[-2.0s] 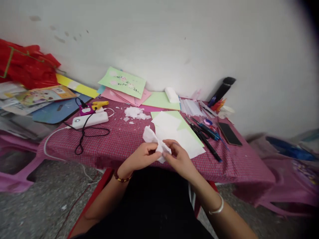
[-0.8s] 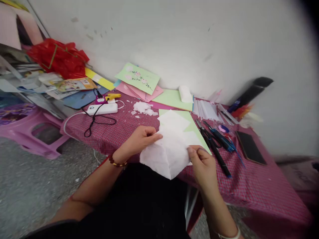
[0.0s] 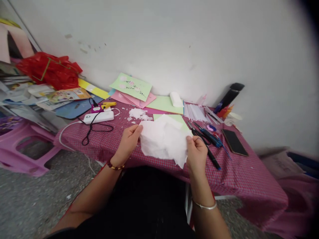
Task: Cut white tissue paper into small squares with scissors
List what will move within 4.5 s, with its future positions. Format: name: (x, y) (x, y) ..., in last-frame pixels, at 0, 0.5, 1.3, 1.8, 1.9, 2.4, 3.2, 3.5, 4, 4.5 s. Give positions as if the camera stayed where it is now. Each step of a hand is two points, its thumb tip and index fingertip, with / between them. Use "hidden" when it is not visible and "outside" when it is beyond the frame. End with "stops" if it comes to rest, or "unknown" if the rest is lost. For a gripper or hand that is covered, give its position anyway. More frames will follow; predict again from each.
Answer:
white tissue sheet: (168, 141) (174, 146) (169, 157) (169, 158) (170, 160) (174, 157) (173, 153) (174, 154) (169, 150) (170, 150)
white tissue sheet: (150, 135) (132, 131) (127, 133) stops
left hand: (142, 127)/(137, 135) (127, 126)/(125, 127) (170, 154)/(168, 157) (169, 155)/(169, 160) (166, 151)/(166, 155) (160, 149)/(160, 147) (160, 148)/(164, 144) (163, 158)/(163, 157) (157, 144)/(158, 141) (159, 153)/(161, 152)
right hand: (188, 137)/(189, 143) (196, 142)/(195, 145) (177, 154)/(171, 153) (176, 155)/(171, 154) (177, 153)/(172, 155) (187, 149)/(188, 153) (193, 148)/(191, 148) (197, 146)/(189, 143) (183, 149)/(185, 147) (183, 149)/(183, 144)

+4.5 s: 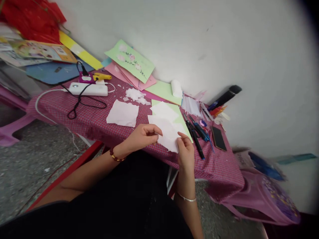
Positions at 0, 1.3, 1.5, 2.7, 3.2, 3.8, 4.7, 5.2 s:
white tissue sheet: (168, 137) (159, 162) (161, 161) (164, 160) (165, 158) (169, 156) (167, 147) (166, 152)
left hand: (159, 138)/(161, 138) (169, 149)/(169, 151) (168, 147)/(167, 150) (167, 146)/(164, 149) (167, 142)/(166, 148) (153, 141)/(149, 143) (165, 145)/(168, 148) (165, 147)/(165, 150)
right hand: (180, 138)/(180, 134) (172, 146)/(171, 148) (171, 145)/(168, 146) (172, 146)/(167, 146) (172, 145)/(171, 149) (192, 144)/(194, 146) (171, 146)/(170, 144) (170, 147)/(170, 151)

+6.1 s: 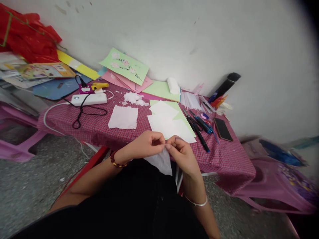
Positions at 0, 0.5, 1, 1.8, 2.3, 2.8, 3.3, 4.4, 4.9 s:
white tissue sheet: (161, 161) (165, 125) (165, 124) (165, 120) stops
white tissue sheet: (124, 118) (124, 118) (130, 119) (159, 135) (160, 136) (159, 141) (158, 143) (158, 146) (161, 140)
left hand: (161, 148)/(161, 150) (116, 108)/(118, 108) (128, 114)/(129, 114) (157, 137)/(160, 140) (162, 137)/(162, 140) (163, 138)/(161, 140) (162, 138)/(161, 143) (161, 140)/(162, 141) (161, 142)/(161, 145)
right hand: (167, 144)/(169, 149) (179, 116)/(181, 120) unknown

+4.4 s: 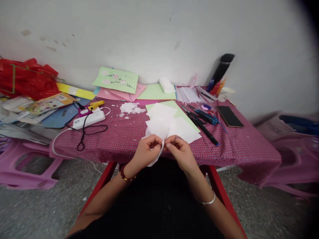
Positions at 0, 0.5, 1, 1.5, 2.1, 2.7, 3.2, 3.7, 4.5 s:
white tissue sheet: (158, 153) (161, 145) (163, 145) (158, 151) (158, 157) (156, 160) (156, 161) (157, 160) (153, 155)
left hand: (160, 146)/(162, 147) (162, 147)/(162, 150) (162, 148)/(163, 149) (160, 150)/(161, 154) (161, 149)/(164, 153) (164, 150)/(163, 152) (163, 151)/(164, 153) (162, 150)/(164, 153) (158, 147)/(158, 152)
right hand: (166, 144)/(167, 146) (165, 144)/(167, 148) (164, 146)/(166, 148) (165, 150)/(165, 154) (165, 150)/(166, 152) (164, 150)/(166, 151) (165, 151)/(168, 153) (165, 151)/(167, 152) (165, 152)/(160, 142)

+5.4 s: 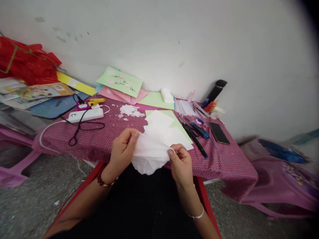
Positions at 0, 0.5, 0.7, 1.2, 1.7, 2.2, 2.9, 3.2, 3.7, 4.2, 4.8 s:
white tissue sheet: (151, 152) (159, 164) (162, 167) (156, 149) (159, 148) (161, 150) (163, 160) (164, 160) (162, 165) stops
left hand: (136, 135)/(139, 138) (158, 151)/(162, 142) (160, 159)/(159, 156) (152, 138)/(152, 139) (156, 150)/(158, 150) (159, 153)/(161, 153) (161, 156)/(164, 160) (165, 158)/(164, 162) (166, 159)/(166, 163) (164, 159)/(165, 163) (163, 161)/(165, 163)
right hand: (169, 150)/(170, 153) (165, 152)/(166, 161) (163, 154)/(164, 159) (171, 148)/(171, 147) (163, 150)/(163, 149) (166, 150)/(166, 153) (165, 155)/(166, 158) (166, 155)/(166, 156) (166, 156)/(167, 157) stops

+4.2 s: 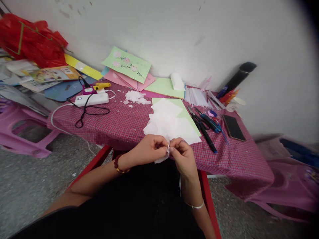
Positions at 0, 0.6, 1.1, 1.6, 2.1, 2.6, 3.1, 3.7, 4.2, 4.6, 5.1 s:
white tissue sheet: (163, 155) (163, 155) (163, 155) (162, 153) (164, 150) (163, 136) (166, 138) (166, 136) (167, 137) (163, 132) (166, 141)
left hand: (166, 150)/(168, 154) (165, 152)/(167, 154) (165, 153)/(168, 154) (165, 147)/(166, 151) (165, 146)/(165, 149) (159, 135)/(159, 136) (170, 145)/(163, 148) (164, 136)/(158, 145) (165, 137)/(159, 146) (155, 126)/(152, 133) (170, 143)/(162, 131)
right hand: (168, 147)/(170, 149) (167, 148)/(170, 150) (168, 147)/(170, 149) (168, 147)/(169, 148) (173, 145)/(175, 149) (180, 139)/(179, 142) (170, 141)/(171, 142) (173, 140)/(175, 137) (173, 140)/(176, 137) (174, 141)/(176, 136) (170, 141)/(171, 137)

